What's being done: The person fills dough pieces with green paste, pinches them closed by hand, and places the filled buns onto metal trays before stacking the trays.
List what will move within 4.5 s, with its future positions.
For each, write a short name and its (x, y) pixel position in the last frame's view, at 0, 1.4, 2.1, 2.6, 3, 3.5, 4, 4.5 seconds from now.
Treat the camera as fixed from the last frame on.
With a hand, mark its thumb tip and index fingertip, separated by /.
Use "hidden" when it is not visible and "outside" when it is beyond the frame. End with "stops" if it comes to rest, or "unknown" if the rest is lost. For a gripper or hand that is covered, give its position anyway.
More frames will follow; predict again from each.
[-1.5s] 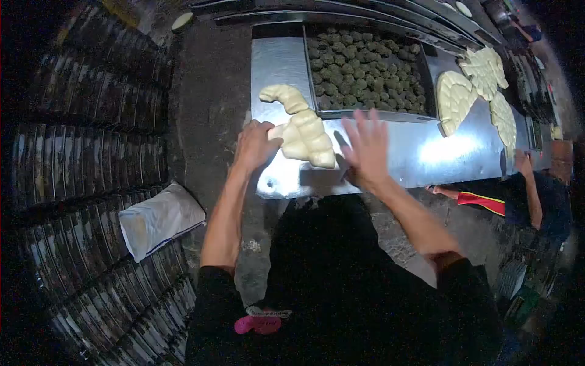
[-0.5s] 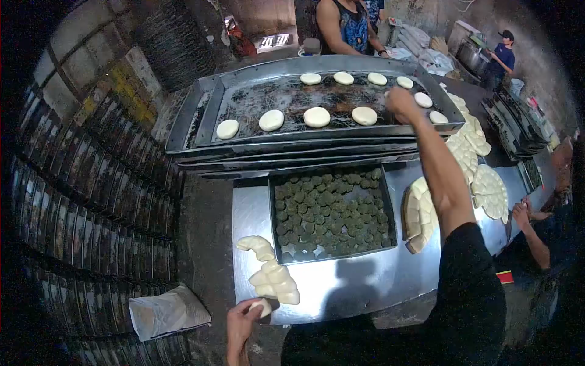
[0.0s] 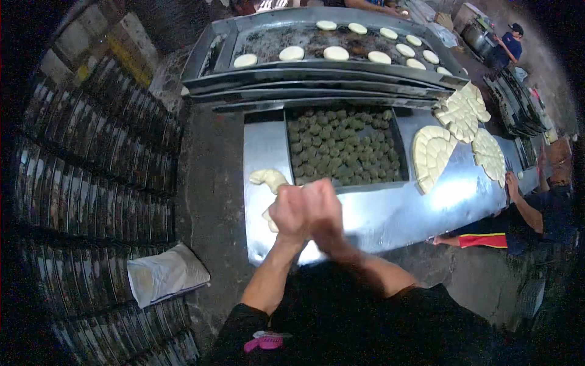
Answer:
pale dough bun: hidden (309, 185) (270, 216) (294, 204) (328, 244) (345, 207) (364, 160) (370, 43)
pale dough bun: hidden hidden hidden hidden hidden (272, 216) (197, 237) (264, 210)
left hand: (289, 188)/(294, 193) (310, 186)/(307, 174) (253, 189)/(280, 197) (279, 183)/(297, 191) (299, 223)/(291, 213) (271, 219)/(265, 213) (197, 235)/(195, 232) (266, 211)/(262, 203)
right hand: (305, 187)/(306, 196) (318, 176)/(316, 172) (278, 212)/(275, 200) (300, 200)/(296, 190) (337, 253)/(330, 246) (312, 224)/(313, 207) (371, 163)/(374, 142) (340, 48)/(336, 39)

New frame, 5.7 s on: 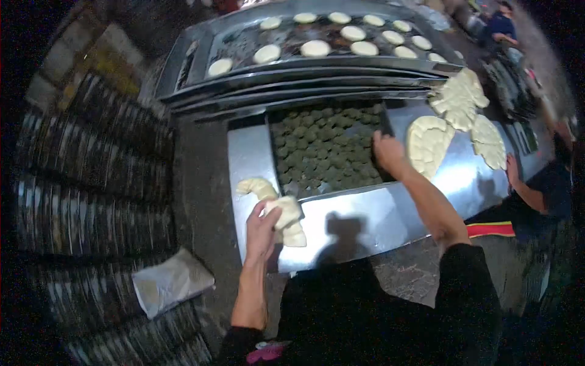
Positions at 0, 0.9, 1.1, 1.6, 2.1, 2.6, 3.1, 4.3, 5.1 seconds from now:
pale dough bun: (285, 211) (275, 213) (250, 246) (267, 213) (265, 220) (333, 249) hidden (305, 29) (305, 29)
pale dough bun: hidden hidden hidden hidden hidden hidden (268, 275) (249, 207) (254, 228)
left hand: (278, 207)/(278, 201) (265, 238)/(254, 211) (228, 250)/(237, 234) (233, 204)/(265, 196) (236, 214)/(263, 209) (277, 238)/(266, 231) (267, 270)/(267, 261) (236, 199)/(242, 196) (247, 224)/(250, 215)
right hand: (378, 148)/(378, 139) (276, 242)/(261, 228) (255, 259)/(242, 237) (273, 220)/(273, 207) (263, 232)/(259, 224) (337, 258)/(331, 253) (310, 228)/(314, 209) (248, 202)/(253, 193) (379, 159)/(378, 147)

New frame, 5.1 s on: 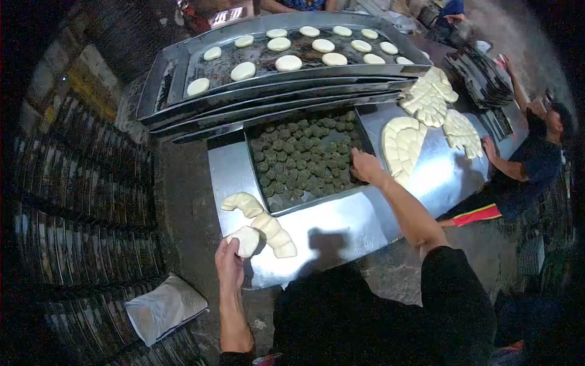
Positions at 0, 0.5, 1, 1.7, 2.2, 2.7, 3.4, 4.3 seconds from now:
pale dough bun: (244, 242) (286, 194) (247, 249) (246, 247) hidden hidden (230, 11) (187, 86)
pale dough bun: (284, 249) (284, 249) (284, 249) (284, 249) (284, 249) (284, 249) (283, 254) (205, 257)
left hand: (237, 238)/(239, 230) (281, 197)/(288, 192) (268, 243)/(258, 221) (232, 223)/(261, 218) (282, 252)/(290, 249) (251, 265)/(248, 269) (282, 251)/(274, 250) (194, 258)/(195, 248)
right hand: (357, 163)/(355, 151) (298, 194)/(297, 183) (277, 248)/(262, 241) (271, 238)/(271, 231) (314, 266)/(300, 259) (283, 243)/(280, 227) (245, 25)/(246, 15) (211, 256)/(206, 240)

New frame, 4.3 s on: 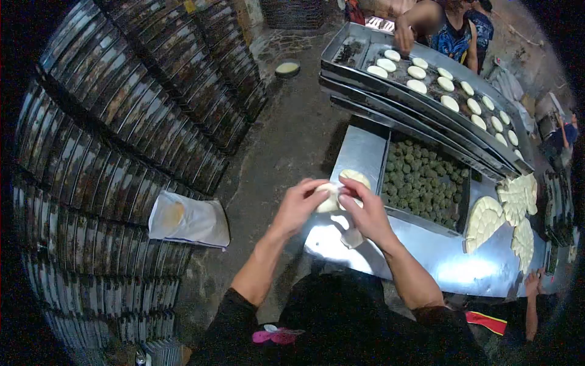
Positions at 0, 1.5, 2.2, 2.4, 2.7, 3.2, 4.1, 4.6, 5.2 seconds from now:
pale dough bun: (328, 197) (397, 202) (377, 205) (381, 195) (393, 196) (385, 254) (400, 266) (495, 150) (497, 149)
pale dough bun: hidden hidden hidden hidden hidden (367, 218) (327, 242) (362, 235) (409, 209)
left hand: (323, 191)/(326, 184) (395, 198)/(400, 196) (374, 194)/(379, 194) (377, 176)/(388, 191) (380, 176)/(397, 187) (365, 243)/(360, 236) (326, 243)/(324, 236) (356, 235)/(354, 229) (401, 194)/(400, 200)
right hand: (343, 198)/(342, 185) (407, 201)/(408, 189) (387, 210)/(389, 198) (387, 199)/(392, 182) (399, 203)/(404, 189) (387, 266)/(386, 255) (407, 266)/(412, 253) (498, 148)/(498, 149) (423, 184)/(412, 200)

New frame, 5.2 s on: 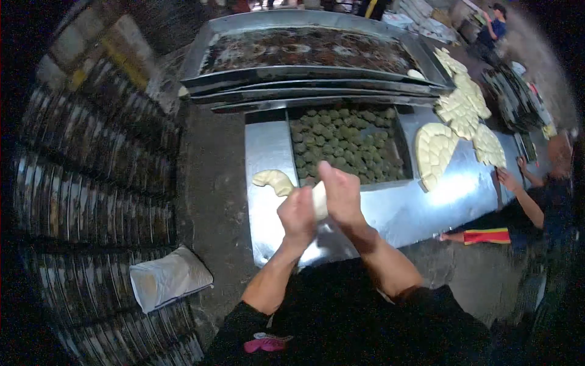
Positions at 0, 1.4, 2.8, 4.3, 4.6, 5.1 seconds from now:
pale dough bun: (319, 200) (305, 190) (334, 240) (391, 65) (385, 69) (385, 69)
pale dough bun: (298, 214) (298, 214) (298, 214) (279, 230) (295, 218) (261, 225)
pale dough piece: (292, 203) (292, 203) (292, 203) (298, 228) (321, 216) (332, 222)
left hand: (303, 189)/(308, 193) (304, 189)/(305, 179) (319, 229)/(312, 222) (280, 228)/(273, 220) (295, 213)/(294, 203) (263, 219)/(264, 212)
right hand: (321, 167)/(319, 189) (311, 181)/(310, 175) (343, 247)/(337, 243) (375, 68)/(375, 70) (329, 210)/(325, 204) (336, 215)/(335, 207)

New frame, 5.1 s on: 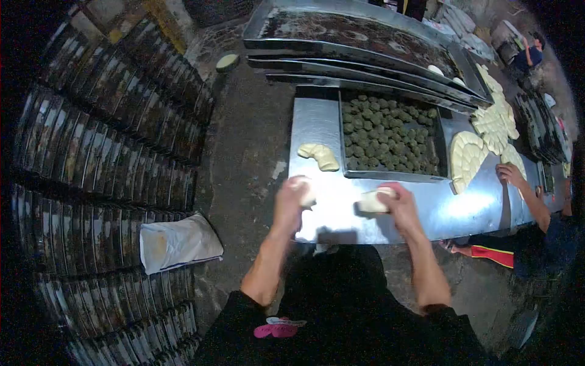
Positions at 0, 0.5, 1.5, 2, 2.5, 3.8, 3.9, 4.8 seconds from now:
pale dough bun: (304, 193) (319, 170) (365, 158) (345, 171) (324, 187) hidden hidden (403, 53)
pale dough piece: (373, 201) (398, 199) (398, 199) (398, 199) (398, 199) (398, 199) (398, 199) (400, 209)
left hand: (309, 187)/(310, 180) (318, 169)/(315, 173) (354, 160)/(357, 157) (349, 172)/(347, 161) (311, 171)/(323, 171) (237, 238)/(241, 234) (236, 244)/(239, 240) (395, 217)/(395, 205)
right hand: (381, 193)/(380, 186) (322, 167)/(321, 164) (382, 156)/(383, 143) (359, 173)/(359, 165) (331, 184)/(328, 170) (333, 216)/(326, 201) (325, 213)/(320, 194) (412, 52)/(409, 47)

